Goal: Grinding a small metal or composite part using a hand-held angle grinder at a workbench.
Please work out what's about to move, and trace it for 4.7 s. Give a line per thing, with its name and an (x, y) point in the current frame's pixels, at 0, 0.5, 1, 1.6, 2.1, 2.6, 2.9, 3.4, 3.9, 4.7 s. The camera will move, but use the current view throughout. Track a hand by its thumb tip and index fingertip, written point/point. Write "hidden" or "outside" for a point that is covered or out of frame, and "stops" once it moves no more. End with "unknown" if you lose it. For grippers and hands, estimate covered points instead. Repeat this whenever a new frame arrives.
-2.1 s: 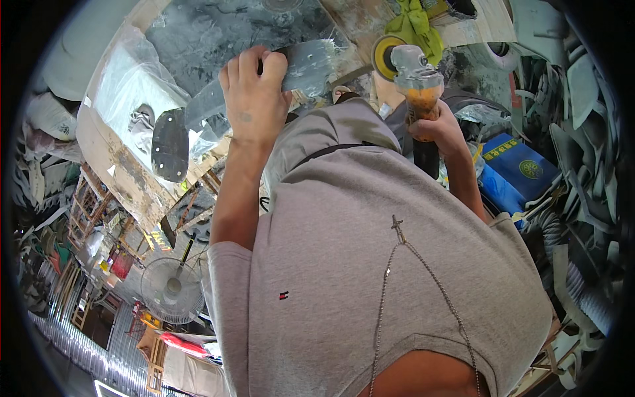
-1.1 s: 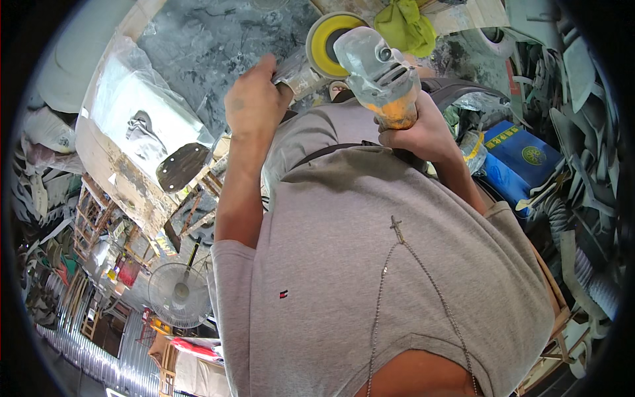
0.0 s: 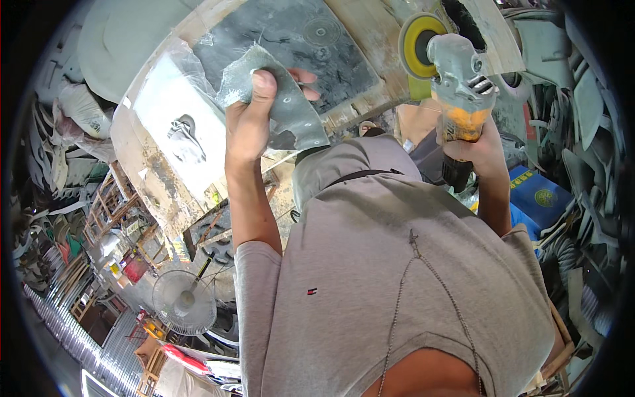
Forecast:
orange angle grinder with yellow disc: (461, 104) (433, 121) (421, 113) (413, 125) (411, 125) (412, 125) (414, 136) (433, 120) (437, 108) (411, 109)
gray L-shaped composite bracket with drilled holes: (280, 109) (262, 103) (266, 121) (266, 124) (263, 128) (260, 130) (254, 126) (285, 96) (304, 87) (292, 107)
left hand: (272, 70)/(298, 75) (303, 99)/(312, 72) (306, 106)/(315, 87) (310, 110)/(319, 92) (310, 116)/(319, 97) (307, 120)/(317, 102) (297, 111)/(303, 93) (322, 87)/(313, 63) (345, 78)/(331, 73) (323, 105)/(321, 86)
right hand: (447, 145)/(447, 114) (429, 178)/(420, 132) (417, 166)/(408, 124) (414, 176)/(404, 138) (415, 180)/(402, 146) (415, 180)/(404, 153) (421, 192)/(405, 152) (436, 164)/(419, 131) (435, 156)/(428, 125) (414, 159)/(403, 125)

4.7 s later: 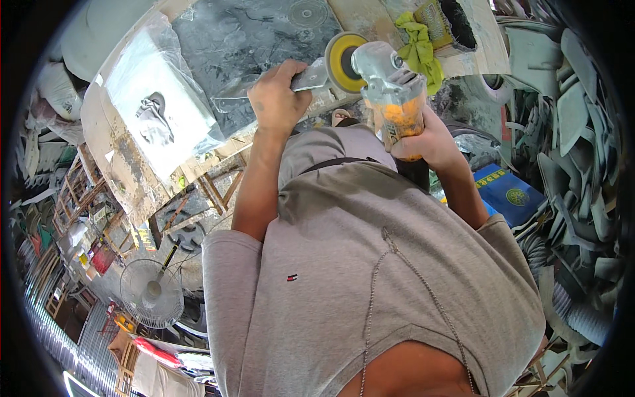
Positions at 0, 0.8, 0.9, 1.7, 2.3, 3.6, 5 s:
orange angle grinder with yellow disc: (395, 97) (389, 96) (389, 99) (386, 97) (389, 94) (390, 100) (407, 110)
left hand: (301, 87)/(301, 68) (298, 87)/(296, 67) (298, 87)/(295, 68) (294, 90)/(294, 70) (290, 86)/(286, 69) (305, 82)/(295, 69) (319, 84)/(312, 69)
right hand: (394, 148)/(384, 113) (389, 146)/(379, 113) (389, 147)/(380, 113) (392, 147)/(381, 113) (390, 146)/(382, 112) (393, 157)/(388, 117) (408, 164)/(403, 125)

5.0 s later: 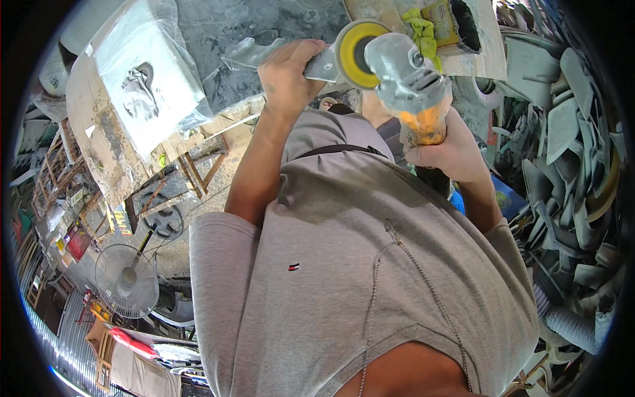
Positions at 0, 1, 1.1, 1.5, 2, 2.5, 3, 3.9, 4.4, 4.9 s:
orange angle grinder with yellow disc: (415, 99) (404, 128) (407, 125) (423, 99) (412, 102) (411, 104) (414, 93) (430, 95) (438, 94) (498, 89)
gray L-shaped composite bracket with drilled holes: (278, 59) (283, 58) (281, 58) (276, 55) (274, 56) (277, 59) (280, 61) (246, 58) (250, 27) (250, 4)
left hand: (325, 64)/(321, 47) (329, 62)/(317, 42) (328, 60)/(316, 42) (309, 59)/(307, 38) (319, 56)/(308, 42) (325, 61)/(317, 47) (326, 65)/(319, 50) (229, 12)/(229, 11) (280, 28)/outside (431, 159)/(459, 119)
right hand: (411, 154)/(409, 114) (416, 187)/(399, 126) (417, 185)/(402, 125) (417, 153)/(414, 116) (411, 152)/(409, 119) (409, 157)/(407, 115) (410, 151)/(408, 112) (419, 146)/(416, 119) (424, 140)/(420, 113) (478, 98)/(479, 81)

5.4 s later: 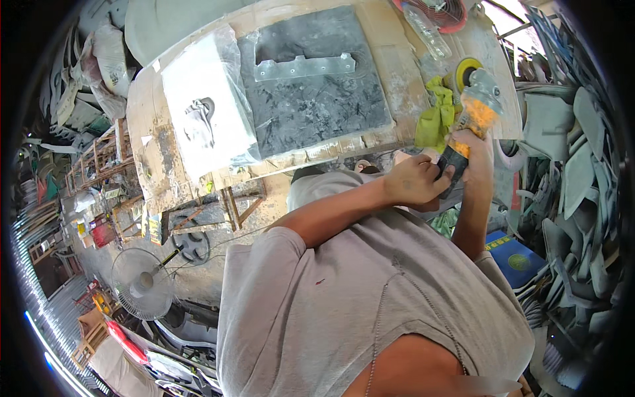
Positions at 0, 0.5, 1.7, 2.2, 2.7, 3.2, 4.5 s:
orange angle grinder with yellow disc: (473, 121) (408, 87) (399, 71) (401, 73) (401, 73) hidden hidden
gray L-shaped composite bracket with drilled holes: (303, 67) (303, 67) (303, 67) (301, 72) (307, 102) (212, 293) (211, 389)
left hand: (434, 195)/(449, 170) (244, 206)/(243, 206) (289, 285)/(284, 283) (280, 385)/(274, 383) (362, 296)/(365, 293) (331, 331)/(335, 327) (235, 375)/(234, 372)
right hand: (458, 133)/(460, 120) (411, 108)/(422, 99) (393, 88)/(410, 70) (354, 73)/(349, 53) (347, 88)/(344, 83) (236, 271)/(235, 264) (220, 226)/(223, 227)

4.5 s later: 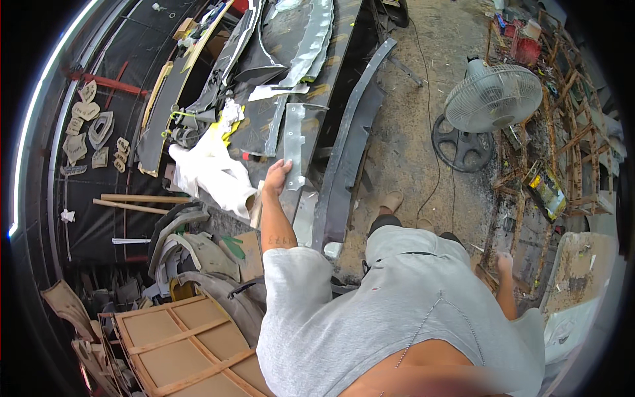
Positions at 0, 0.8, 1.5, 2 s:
gray L-shaped composite bracket with drilled holes: (294, 145) (283, 109) (283, 109) hidden
gray L-shaped composite bracket with frayed edges: hidden hidden (161, 89) (495, 194)
left hand: (291, 161)/(295, 158) (264, 152)/(255, 146) (187, 116)/(182, 132) (440, 179)/(444, 180)
right hand: (497, 253)/(495, 256) (463, 235)/(467, 237) (429, 303)/(425, 305) (394, 352)/(397, 347)

